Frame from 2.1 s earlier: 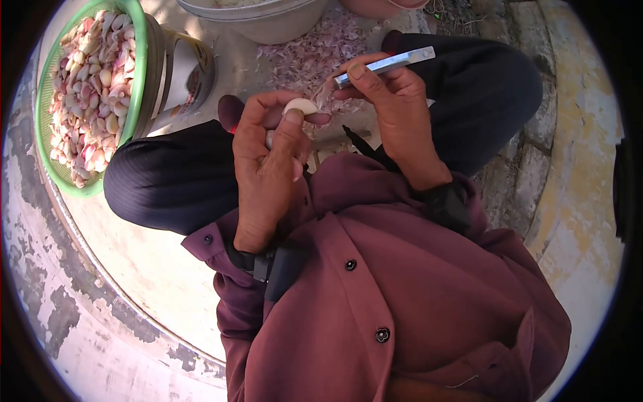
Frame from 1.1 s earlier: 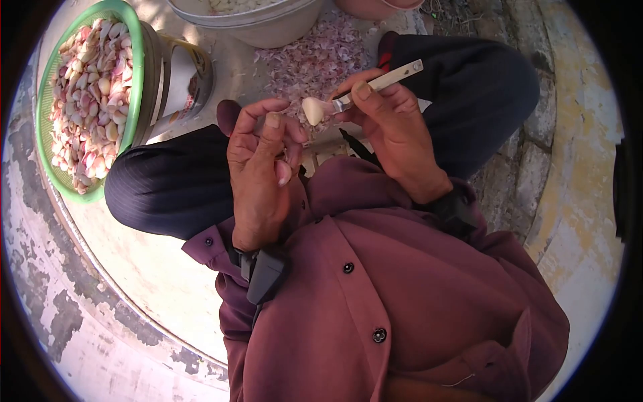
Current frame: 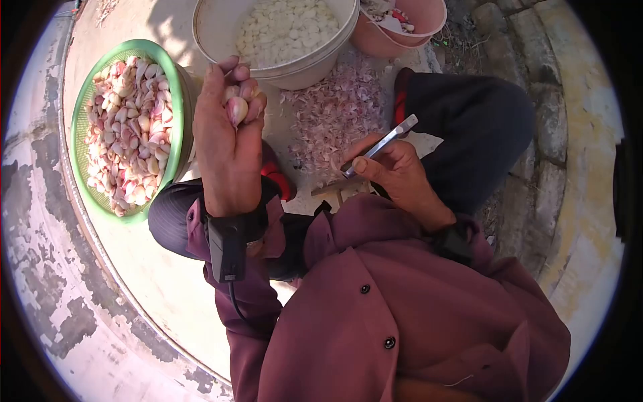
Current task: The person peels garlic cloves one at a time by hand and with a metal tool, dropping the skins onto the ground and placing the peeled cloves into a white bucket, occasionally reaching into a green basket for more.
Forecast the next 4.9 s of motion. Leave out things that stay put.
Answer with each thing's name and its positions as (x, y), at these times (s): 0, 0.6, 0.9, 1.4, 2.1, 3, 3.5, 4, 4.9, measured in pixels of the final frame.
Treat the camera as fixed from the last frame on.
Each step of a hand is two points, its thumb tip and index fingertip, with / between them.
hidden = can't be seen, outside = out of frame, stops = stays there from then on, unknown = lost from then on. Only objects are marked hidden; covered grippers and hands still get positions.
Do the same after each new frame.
metal tweezers: (382, 144) (356, 190) (372, 132) (385, 137) (380, 146) (379, 150) (385, 142) (390, 137) (388, 150)
garlic clove: (248, 90) (311, 173) (332, 156) (316, 170) (326, 171) (328, 177) (330, 173) (317, 172) (339, 186)
garlic clove: (236, 110) (276, 156) (297, 182) (295, 190) (297, 194) (295, 196) (306, 196) (295, 194) (313, 199)
left hand: (214, 66)/(236, 61) (289, 144)/(310, 145) (325, 165)/(314, 155) (329, 174)/(311, 162) (326, 177)/(315, 166) (331, 185)/(318, 167) (330, 181)/(325, 165) (311, 171)/(314, 166) (330, 188)/(338, 175)
right hand: (355, 164)/(348, 160) (319, 196)/(313, 173) (361, 132)/(341, 134) (354, 145)/(342, 138) (354, 162)/(342, 156) (353, 168)/(341, 159) (356, 157)/(349, 155) (357, 150)/(353, 140) (353, 166)/(349, 158)

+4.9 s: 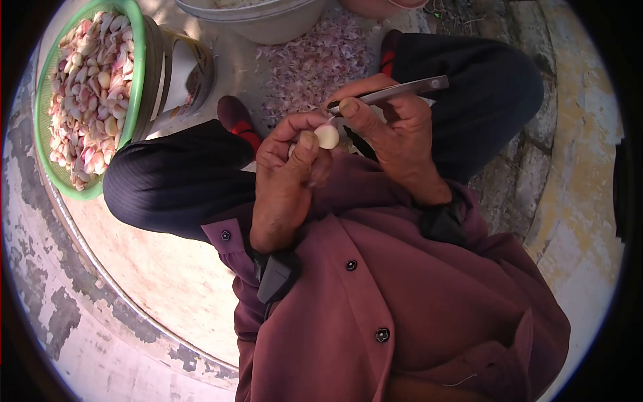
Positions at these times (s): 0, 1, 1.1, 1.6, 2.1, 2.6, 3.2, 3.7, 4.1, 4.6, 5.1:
metal tweezers: (389, 94) (398, 83) (400, 79) (374, 83) (372, 98) (378, 127) (384, 120) (388, 119) (383, 124) (407, 81) (388, 116)
garlic clove: (292, 151) outside (207, 18) (287, 131) (301, 132) (305, 145) (322, 155) (310, 148) (318, 154) (331, 148) (320, 143)
left hand: (315, 137)/(324, 123) outside outside (283, 120)/(295, 108) (304, 133)/(294, 112) (290, 131)/(295, 133) (303, 130)/(311, 141) (286, 126)/(297, 135) (302, 127)/(307, 143) (325, 141)/(322, 131) (313, 143)/(311, 133)
right hand: (345, 111)/(339, 102) (367, 91)/(361, 87) (369, 88)/(362, 85) (344, 97)/(336, 92) (335, 118)/(325, 105) (332, 160)/(326, 129) (337, 151)/(331, 129) (347, 135)/(340, 114) (341, 159)/(332, 136) (364, 93)/(355, 87) (354, 145)/(343, 123)

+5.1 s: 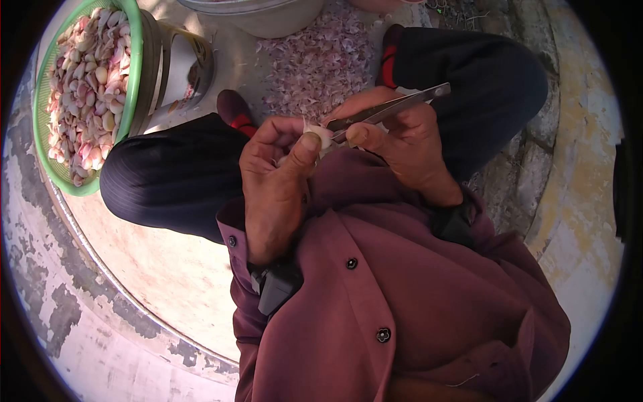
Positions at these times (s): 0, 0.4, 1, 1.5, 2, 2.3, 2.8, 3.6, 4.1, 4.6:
metal tweezers: (389, 109) (393, 93) (391, 89) (386, 97) (390, 99) (401, 93) (372, 90) (386, 93) (358, 102) (365, 101)
garlic clove: hidden (286, 165) (279, 160) (287, 163) hidden hidden hidden (266, 133) (273, 144) (288, 143)
left hand: (311, 136)/(310, 126) (324, 140)/(324, 123) (306, 134)/(300, 121) (323, 140)/(318, 128) (303, 133)/(313, 119) (301, 130)/(303, 127) unknown
right hand: (354, 138)/(343, 115) (365, 112)/(352, 106) (361, 97)/(353, 86) (354, 120)/(343, 111) (351, 119)/(343, 109) (367, 102)/(357, 97) (344, 108)/(339, 103) (345, 111)/(337, 94) (323, 129)/(307, 115) (341, 116)/(316, 111)

